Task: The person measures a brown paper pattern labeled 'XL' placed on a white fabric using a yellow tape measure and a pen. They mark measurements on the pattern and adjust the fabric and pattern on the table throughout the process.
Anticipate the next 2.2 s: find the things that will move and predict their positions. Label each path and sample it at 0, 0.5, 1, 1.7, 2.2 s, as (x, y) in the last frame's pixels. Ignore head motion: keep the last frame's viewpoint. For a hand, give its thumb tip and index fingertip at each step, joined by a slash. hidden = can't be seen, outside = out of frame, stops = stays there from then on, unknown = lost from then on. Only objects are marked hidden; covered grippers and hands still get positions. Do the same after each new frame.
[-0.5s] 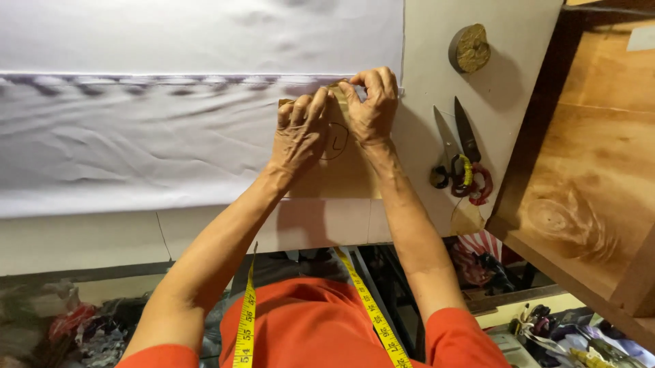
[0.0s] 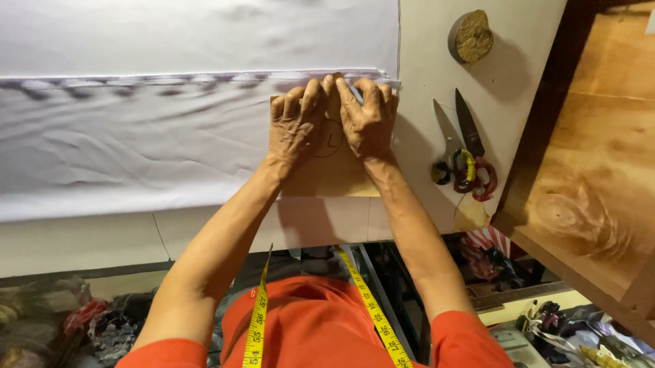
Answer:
white fabric: (196, 121) (196, 121) (182, 118) (162, 123) (157, 106)
blue marking pen: (355, 93) (361, 91) (371, 92) (383, 94) (380, 78)
left hand: (320, 115)/(327, 88) (324, 113)/(331, 83) (286, 101)/(292, 69) (165, 90)/(159, 85) (162, 74)/(157, 63)
right hand: (344, 94)/(338, 82) (355, 101)/(346, 77) (390, 99)/(401, 80) (374, 97)/(378, 93) (374, 77)/(377, 74)

